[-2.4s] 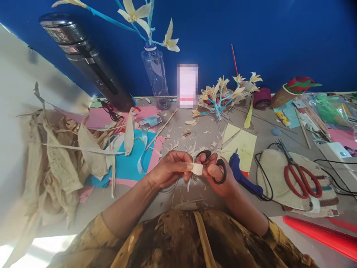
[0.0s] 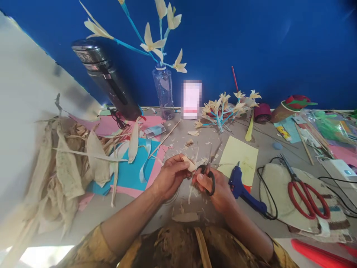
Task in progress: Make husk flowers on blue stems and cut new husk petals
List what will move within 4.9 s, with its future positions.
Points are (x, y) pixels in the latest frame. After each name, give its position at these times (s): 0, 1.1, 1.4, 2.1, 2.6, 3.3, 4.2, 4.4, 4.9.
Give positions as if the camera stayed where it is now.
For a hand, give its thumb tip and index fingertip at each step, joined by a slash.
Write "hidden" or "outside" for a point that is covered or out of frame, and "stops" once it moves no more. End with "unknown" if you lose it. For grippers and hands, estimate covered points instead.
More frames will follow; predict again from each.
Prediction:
black-handled scissors: (209, 167) (197, 175) (213, 167) (219, 169) (222, 166) (220, 168) stops
small corn husk petal piece: (190, 165) (186, 168) (192, 164) (194, 177) (197, 176) (195, 172) (194, 176) (196, 176) (197, 171)
left hand: (192, 164)/(188, 167) (189, 164)/(184, 167) (194, 166)/(190, 160) (201, 183)/(197, 177) (201, 187)/(196, 181) (199, 175)/(195, 177) (193, 166)/(193, 175) (196, 169)/(195, 176) (197, 170)/(197, 172)
right hand: (196, 175)/(196, 179) (194, 183)/(195, 203) (202, 174)/(199, 175) (200, 178)/(203, 174) (203, 176)/(207, 173) (199, 176)/(205, 175) (197, 178)/(204, 175) (196, 178)/(204, 176) (201, 174)/(206, 173)

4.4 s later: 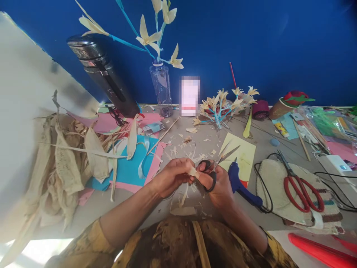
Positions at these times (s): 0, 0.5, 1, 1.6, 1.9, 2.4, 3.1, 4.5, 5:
black-handled scissors: (216, 165) (217, 164) (217, 162) (216, 161) (215, 160) (217, 159) (215, 162) (192, 177) (190, 178)
small corn husk petal piece: (192, 171) (194, 166) (196, 162) (198, 173) (196, 169) (195, 168) (194, 173) (180, 161) (176, 162)
left hand: (192, 164)/(192, 172) (193, 165)/(194, 168) (198, 169)/(198, 169) (201, 177)/(198, 180) (196, 175)/(193, 175) (196, 174)/(193, 175) (194, 175)/(191, 174) (182, 156)/(174, 155) (178, 157)/(171, 152)
right hand: (193, 173)/(201, 171) (197, 169)/(203, 169) (198, 169)/(203, 168) (201, 172)/(203, 168) (200, 170)/(202, 168) (202, 170)/(204, 167) (197, 173)/(200, 169) (184, 192)/(196, 197) (183, 193)/(198, 201)

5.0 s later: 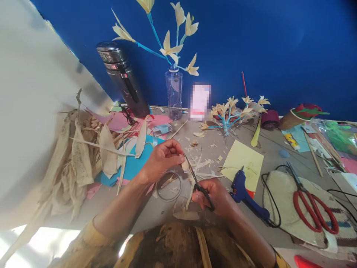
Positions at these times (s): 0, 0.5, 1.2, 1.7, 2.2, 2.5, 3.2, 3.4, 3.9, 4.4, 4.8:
black-handled scissors: (196, 182) (206, 175) (227, 167) (199, 176) (197, 179) (196, 179) (196, 179) (196, 179) (198, 179) stops
small corn husk petal piece: (185, 164) (187, 162) (205, 178) (194, 157) (193, 158) (192, 158) stops
left hand: (187, 159)/(180, 154) (189, 157)/(183, 155) (207, 182)/(202, 178) (199, 163)/(192, 164) (197, 164)/(191, 165) (195, 164)/(189, 165) stops
right hand: (189, 195)/(203, 206) (192, 185)/(197, 192) (209, 171)/(211, 170) (190, 185)/(191, 197) (186, 188)/(193, 199) (186, 189)/(195, 200) (186, 191)/(197, 205) (187, 190)/(198, 206) (190, 188)/(195, 206) (188, 188)/(195, 203) (190, 187)/(198, 205)

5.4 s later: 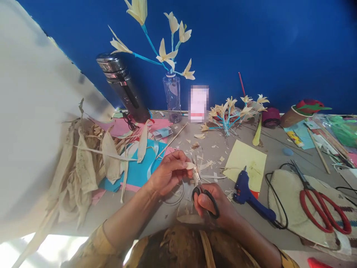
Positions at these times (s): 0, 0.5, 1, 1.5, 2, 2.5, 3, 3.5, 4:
black-handled scissors: (200, 186) (226, 172) (230, 172) (229, 172) (230, 170) (230, 169) (230, 170) (209, 178) (201, 187)
small corn husk petal piece: (190, 166) (205, 177) (207, 184) (206, 183) (207, 176) (209, 177) (208, 177) (196, 171) (193, 175)
left hand: (190, 165)/(183, 165) (207, 179)/(197, 173) (207, 184)/(197, 178) (211, 183)/(199, 177) (206, 176)/(195, 173) (203, 171)/(202, 177) (203, 181)/(200, 182) (197, 170)/(194, 173) (193, 173)/(189, 175)
right hand: (199, 197)/(202, 215) (204, 180)/(207, 175) (209, 181)/(212, 180) (208, 180)/(211, 176) (212, 178)/(214, 173) (212, 176)/(216, 177) (209, 178)/(213, 175) (202, 189)/(203, 195) (197, 199)/(206, 211)

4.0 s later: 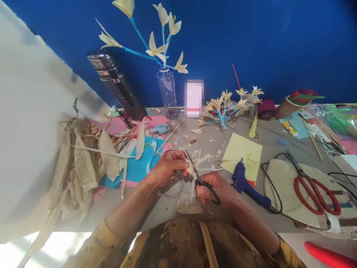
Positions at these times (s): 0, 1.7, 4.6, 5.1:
black-handled scissors: (198, 179) (226, 158) hidden hidden
small corn husk petal piece: (190, 167) (198, 165) hidden hidden
right hand: (195, 190)/(204, 201) (206, 170)/(206, 168) unknown

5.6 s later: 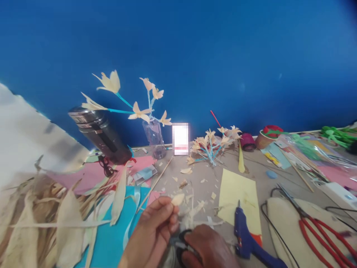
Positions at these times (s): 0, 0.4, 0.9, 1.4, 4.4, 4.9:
black-handled scissors: (189, 229) (190, 224) (193, 239) stops
small corn husk petal piece: (178, 199) (183, 200) (193, 228) (198, 228) hidden hidden
left hand: (175, 203)/(170, 203) (183, 207)/(177, 209) (197, 230)/(191, 236) (200, 235)/(194, 245) unknown
right hand: (186, 255)/(186, 255) (193, 244)/(189, 253) (194, 223)/(198, 228) (198, 222)/(203, 232) unknown

